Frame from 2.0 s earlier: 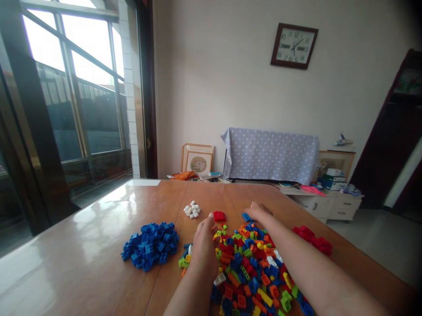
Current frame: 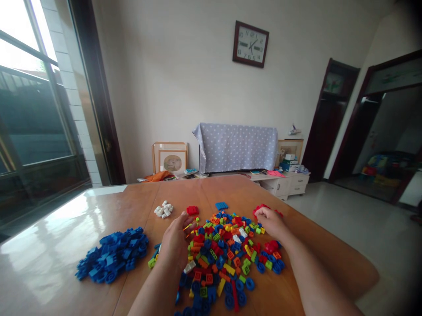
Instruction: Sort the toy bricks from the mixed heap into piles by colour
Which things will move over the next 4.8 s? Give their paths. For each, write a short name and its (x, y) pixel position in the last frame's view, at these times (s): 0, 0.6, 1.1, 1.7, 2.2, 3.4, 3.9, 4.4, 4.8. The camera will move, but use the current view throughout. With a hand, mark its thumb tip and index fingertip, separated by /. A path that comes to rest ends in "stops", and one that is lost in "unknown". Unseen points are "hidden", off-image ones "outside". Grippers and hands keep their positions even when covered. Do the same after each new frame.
left hand: (187, 214)/(189, 216) (214, 232)/(211, 223) (213, 250)/(217, 238) (209, 247)/(218, 241) (207, 243)/(216, 232) (177, 218)/(175, 215) (177, 217)/(176, 216) (186, 216)/(185, 217) (200, 221)/(200, 224)

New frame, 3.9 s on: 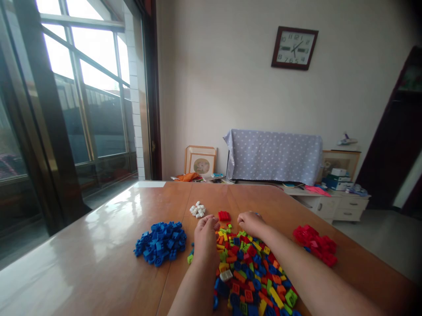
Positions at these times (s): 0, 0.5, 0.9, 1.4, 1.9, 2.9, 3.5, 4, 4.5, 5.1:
small light blue brick: hidden hidden hidden hidden (254, 235) (228, 223) (200, 221) (129, 266) (129, 263) (120, 249)
small blue brick: hidden hidden hidden hidden hidden (246, 227) (245, 229) (243, 231) (240, 233) (228, 248)
left hand: (217, 219)/(214, 217) (227, 220)/(223, 220) (240, 228)/(238, 231) (253, 238)/(252, 241) (258, 237)/(248, 236) (232, 224)/(226, 220) (202, 226)/(197, 217) (136, 267)/(134, 254) (134, 266)/(132, 255) (213, 271)/(216, 254)
right hand: (242, 223)/(239, 226) (264, 221)/(267, 227) (277, 240)/(277, 242) (267, 238)/(262, 231) (255, 242)/(250, 232) (250, 228)/(246, 227) (249, 231)/(245, 228) (247, 233)/(243, 230) (245, 236)/(242, 233) (233, 248)/(229, 252)

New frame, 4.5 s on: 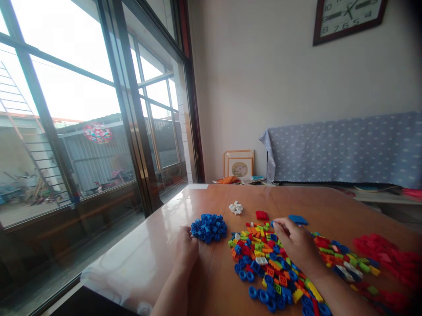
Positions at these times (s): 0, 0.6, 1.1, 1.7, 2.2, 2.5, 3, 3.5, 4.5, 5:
small light blue brick: (191, 233) (186, 223) (186, 223) (186, 223) (186, 223) (186, 224) (181, 228) (183, 227) hidden hidden
small blue brick: (272, 225) (260, 234) hidden hidden hidden hidden hidden hidden hidden hidden
left hand: (194, 236)/(192, 229) (247, 248)/(250, 236) (247, 243)/(249, 239) (199, 231)/(198, 228) (180, 222)/(180, 218) (187, 225)/(187, 219) (182, 230)/(182, 226) (183, 230)/(183, 225) (193, 220)/(193, 214) (246, 259)/(242, 234)
right hand: (276, 226)/(275, 225) (264, 234)/(262, 238) (261, 236)/(259, 243) (264, 233)/(265, 242) (266, 233)/(267, 241) (265, 233)/(267, 242) (266, 233)/(268, 242) (267, 233)/(268, 241) (280, 223)/(282, 233) (285, 220)/(289, 230)

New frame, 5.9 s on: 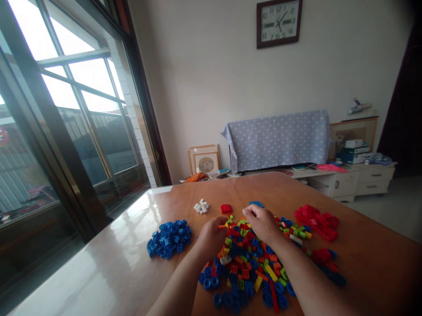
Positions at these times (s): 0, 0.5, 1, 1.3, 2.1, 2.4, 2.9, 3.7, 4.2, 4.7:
left hand: (227, 229)/(229, 222) (208, 226)/(210, 220) (230, 236)/(233, 233) (250, 268)/(244, 236) (230, 237)/(232, 235) stops
right hand: (245, 210)/(248, 219) (258, 199)/(257, 208) (279, 196)/(275, 200) (280, 195)/(275, 201) (258, 203)/(257, 204) (265, 222)/(265, 225) (264, 223)/(265, 224) (263, 224)/(266, 225) (259, 216)/(262, 217) (251, 207)/(255, 209)

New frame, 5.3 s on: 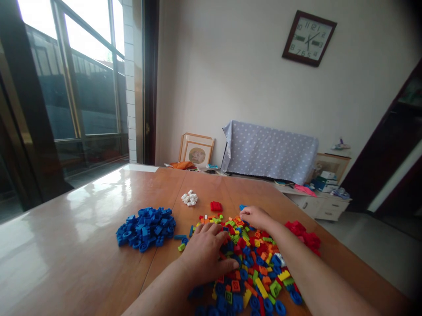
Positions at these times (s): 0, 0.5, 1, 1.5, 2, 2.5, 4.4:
left hand: (238, 266)/(231, 239) (226, 253)/(228, 243) (224, 241)/(231, 242) (228, 242)/(231, 244) (234, 259)/(234, 243) (230, 259)/(231, 247) (211, 203)/(206, 201)
right hand: (244, 217)/(244, 220) (251, 239)/(250, 241) (240, 269)/(233, 237) (258, 233)/(253, 227) (274, 253)/(268, 251) (262, 242)/(264, 244) (270, 216)/(264, 216)

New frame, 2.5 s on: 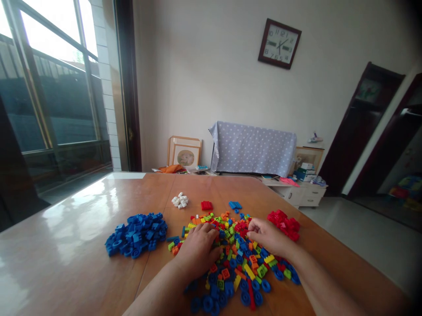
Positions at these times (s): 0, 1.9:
left hand: (220, 251)/(220, 241) (200, 203)/(196, 202)
right hand: (249, 233)/(251, 234) (253, 208)/(248, 209)

